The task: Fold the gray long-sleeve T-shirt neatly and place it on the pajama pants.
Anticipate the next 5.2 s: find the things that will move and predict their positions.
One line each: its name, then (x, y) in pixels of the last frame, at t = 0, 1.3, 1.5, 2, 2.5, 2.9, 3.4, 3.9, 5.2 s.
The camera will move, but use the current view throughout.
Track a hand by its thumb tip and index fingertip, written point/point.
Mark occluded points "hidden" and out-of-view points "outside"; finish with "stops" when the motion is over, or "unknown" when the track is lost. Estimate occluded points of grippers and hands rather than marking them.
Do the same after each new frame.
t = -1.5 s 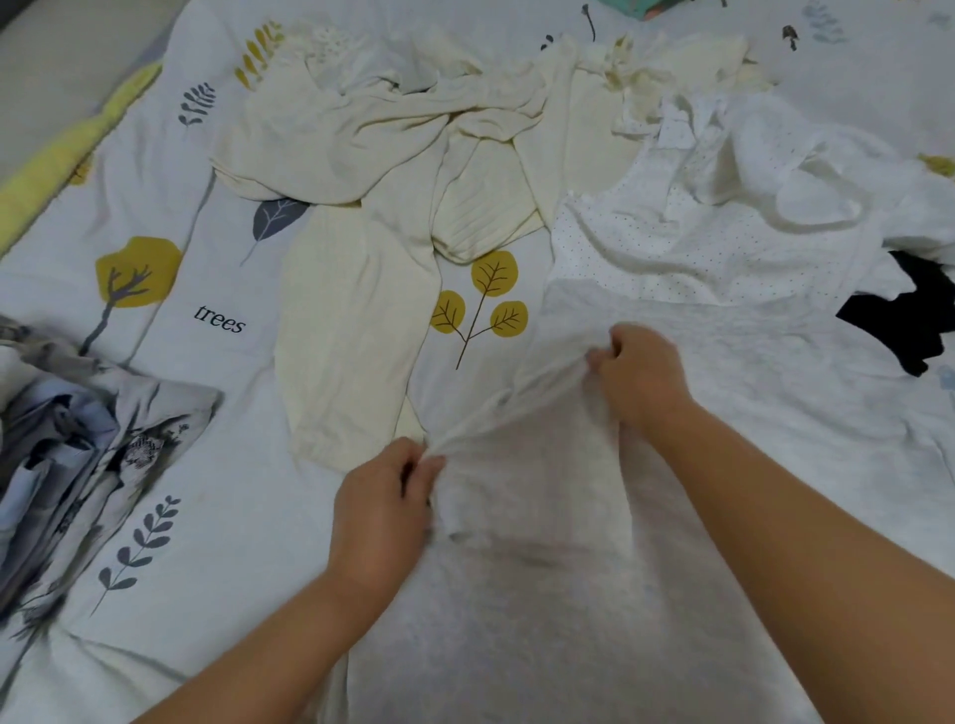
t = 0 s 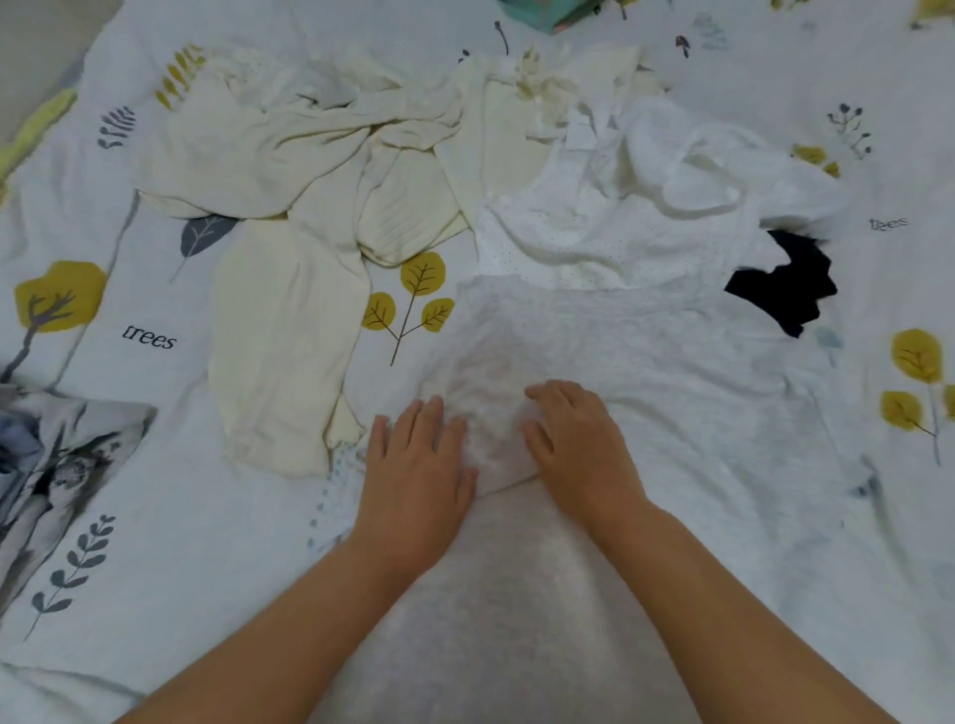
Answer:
gray T-shirt with cartoon print: (560, 545) (599, 581) (583, 567) (563, 552) (548, 549) (539, 541) (603, 518) (648, 520) (645, 520)
left hand: (467, 470)/(451, 444) (671, 411)/(613, 370) (608, 393)/(611, 406) (600, 424)/(580, 389) (458, 427)/(495, 450) (558, 391)/(557, 352) (693, 319)/(703, 325) (735, 319)/(717, 302) (748, 430)/(757, 389)
right hand: (524, 413)/(527, 381) (677, 567)/(702, 502) (662, 573)/(678, 537) (668, 478)/(675, 482) (627, 570)/(626, 586) (572, 589)/(618, 580) (828, 492)/(825, 475) (826, 481)/(829, 491) (789, 498)/(793, 466)

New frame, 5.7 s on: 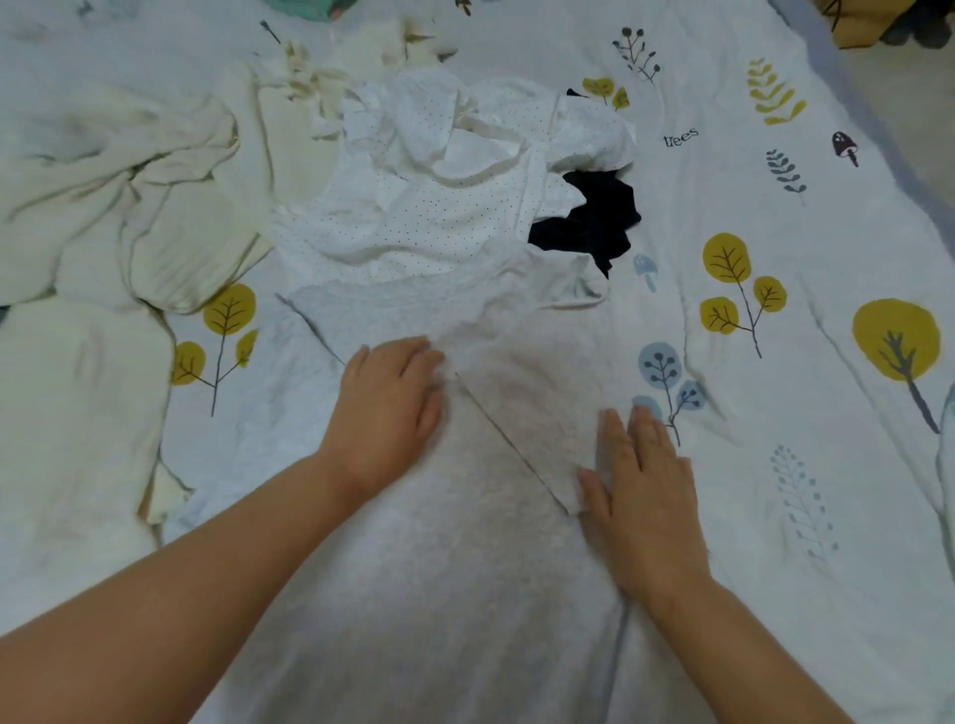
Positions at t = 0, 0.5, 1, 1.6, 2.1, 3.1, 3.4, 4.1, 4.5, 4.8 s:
gray T-shirt with cartoon print: (440, 530) (430, 618) (433, 709) outside outside (454, 428) (448, 425) (443, 583) (453, 579) (445, 568)
left hand: (436, 393)/(435, 369) (264, 681)/(263, 629) outside outside outside (232, 327)/(175, 291) (299, 597)/(334, 504) outside/(156, 694) outside outside
right hand: (582, 460)/(609, 399) (592, 615)/(585, 525) outside outside outside (635, 295)/(681, 253) (585, 608)/(534, 483) (615, 696)/(612, 585) (739, 617)/(752, 647) (774, 628)/(812, 650)

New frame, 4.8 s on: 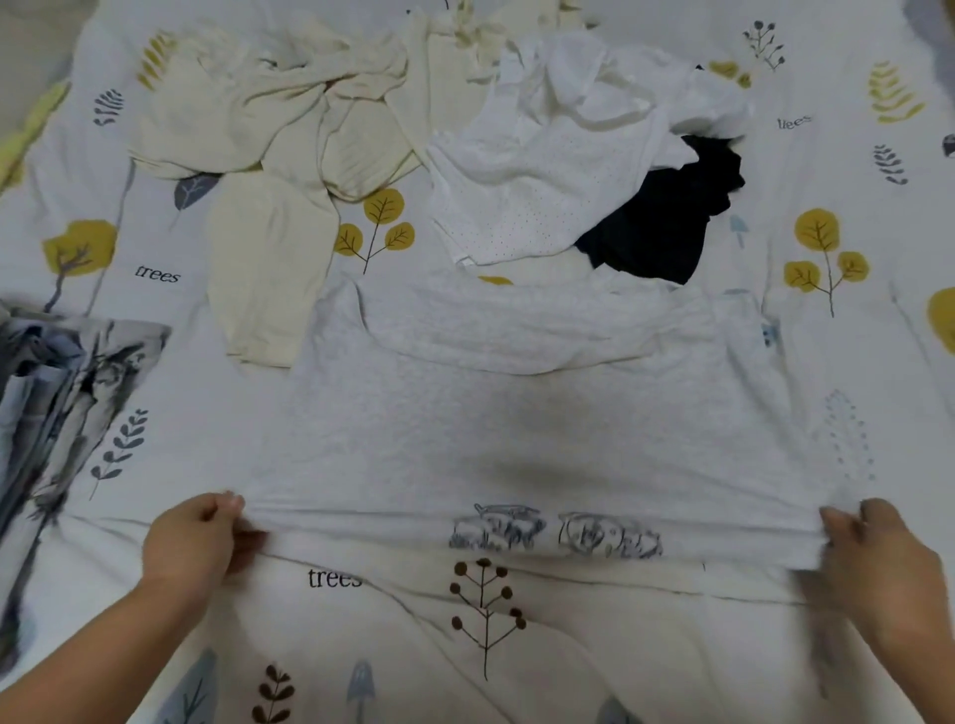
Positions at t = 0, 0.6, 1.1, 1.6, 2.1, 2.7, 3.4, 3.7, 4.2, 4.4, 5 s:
gray T-shirt with cartoon print: (537, 418) (543, 431) (551, 416) (561, 400) (548, 405) (538, 411) (471, 389) (413, 392) (421, 399) (393, 384) (394, 394)
left hand: (237, 498)/(248, 516) (400, 333)/(402, 309) (411, 287)/(399, 255) (450, 283)/(429, 232) (505, 344)/(479, 293) (503, 445)/(486, 408) (396, 411)/(414, 388) (323, 359)/(358, 379) (411, 346)/(402, 336) (317, 303)/(336, 305) (327, 425)/(271, 387)
right hand: (804, 524)/(834, 546) (658, 328)/(651, 311) (740, 300)/(777, 283) (733, 278)/(778, 238) (634, 350)/(667, 307) (701, 467)/(727, 434) (572, 423)/(576, 429) (314, 508)/(295, 498) (352, 519)/(349, 501) (313, 507)/(308, 498) (497, 463)/(508, 419)

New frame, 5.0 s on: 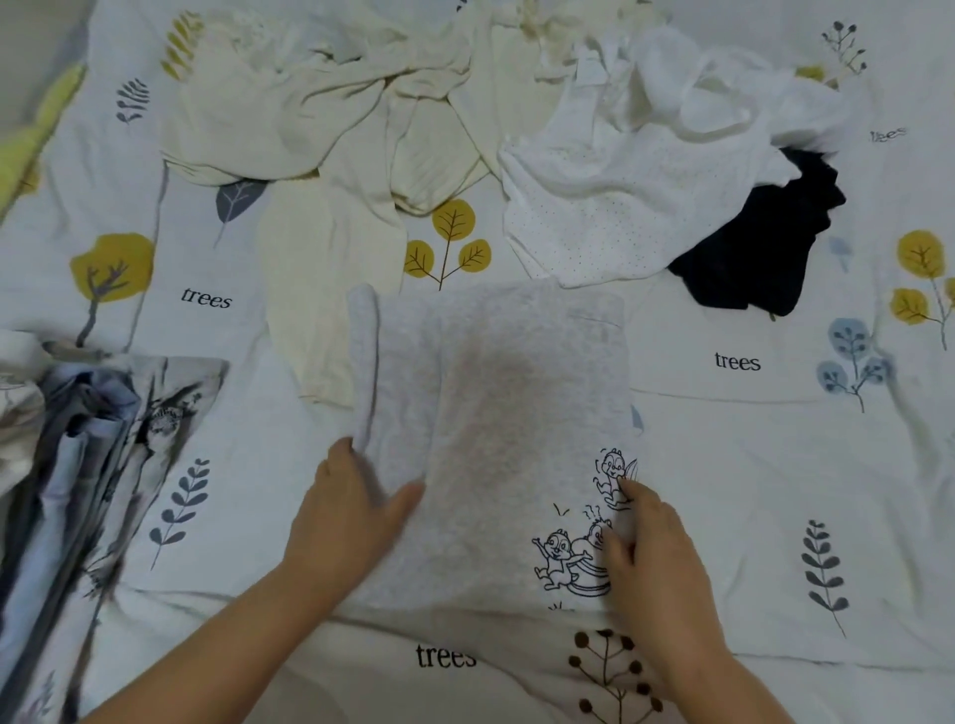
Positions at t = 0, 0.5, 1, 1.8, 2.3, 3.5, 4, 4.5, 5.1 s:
gray T-shirt with cartoon print: (492, 440) (494, 443) (517, 355) (496, 351) (547, 431) (542, 420) (563, 426) (427, 422) outside
left hand: (423, 479)/(349, 430) (422, 542)/(370, 435) (396, 279)/(391, 277) (435, 284)/(413, 310) (467, 355)/(453, 368) (480, 397)/(406, 358) (465, 434)/(436, 353) unknown
right hand: (614, 520)/(618, 467) (635, 577)/(603, 534) (645, 317)/(648, 314) (598, 317)/(607, 344) (645, 353)/(659, 364) (627, 424)/(660, 393) (666, 413)/(688, 350) (730, 323)/(801, 42) unknown

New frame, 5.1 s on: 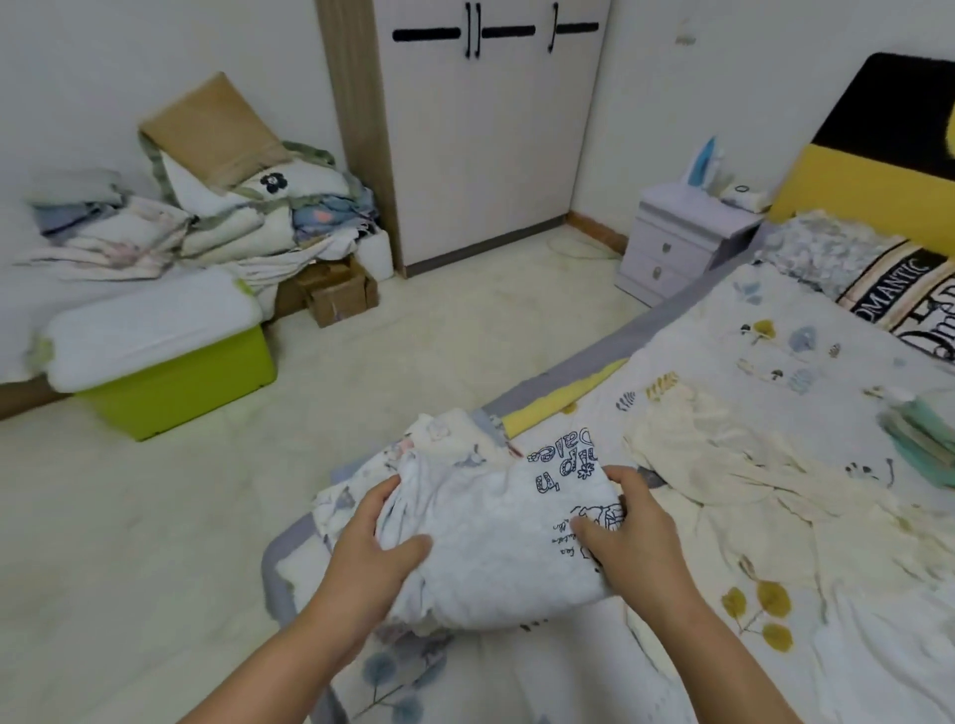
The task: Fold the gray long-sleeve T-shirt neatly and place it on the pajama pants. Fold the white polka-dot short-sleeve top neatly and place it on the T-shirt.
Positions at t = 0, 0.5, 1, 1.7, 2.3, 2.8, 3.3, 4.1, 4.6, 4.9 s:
gray T-shirt with cartoon print: (500, 534) (422, 496) (415, 510) (414, 482) stops
white polka-dot short-sleeve top: (895, 664) (895, 664) (895, 664) (895, 664) (895, 664) (895, 664) (895, 664) outside outside outside
left hand: (429, 530)/(409, 474) (379, 501)/(351, 470) (398, 516)/(385, 515) (470, 495)/(475, 476) (783, 649)/(775, 622) outside/(907, 708) (845, 658)/(833, 630) outside outside unknown
right hand: (574, 522)/(586, 477) (467, 453)/(467, 426) (439, 481)/(459, 446) (542, 533)/(538, 527) outside outside outside outside outside outside

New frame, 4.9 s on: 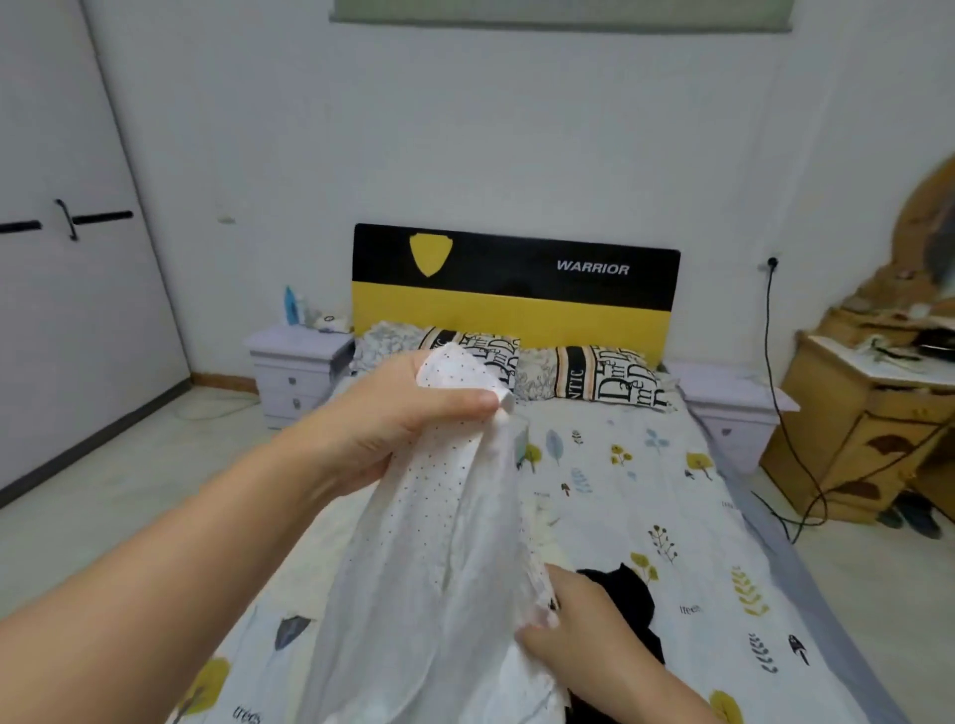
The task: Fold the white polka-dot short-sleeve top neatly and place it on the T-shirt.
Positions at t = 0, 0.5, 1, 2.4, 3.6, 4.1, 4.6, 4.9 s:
white polka-dot short-sleeve top: (440, 575) (441, 575) (458, 607) (492, 652) (497, 666) outside outside outside
left hand: (505, 414)/(501, 404) (245, 322)/(227, 360) (249, 309)/(286, 328) (282, 347)/(244, 416) (259, 445)/(217, 476) (203, 493)/(195, 507) (100, 627)/(159, 543) (317, 664)/(312, 690)
right hand: (524, 629)/(513, 611) (677, 472)/(686, 498) (691, 505)/(666, 497) outside (917, 531)/(892, 519) outside (931, 575)/outside (672, 706)/outside

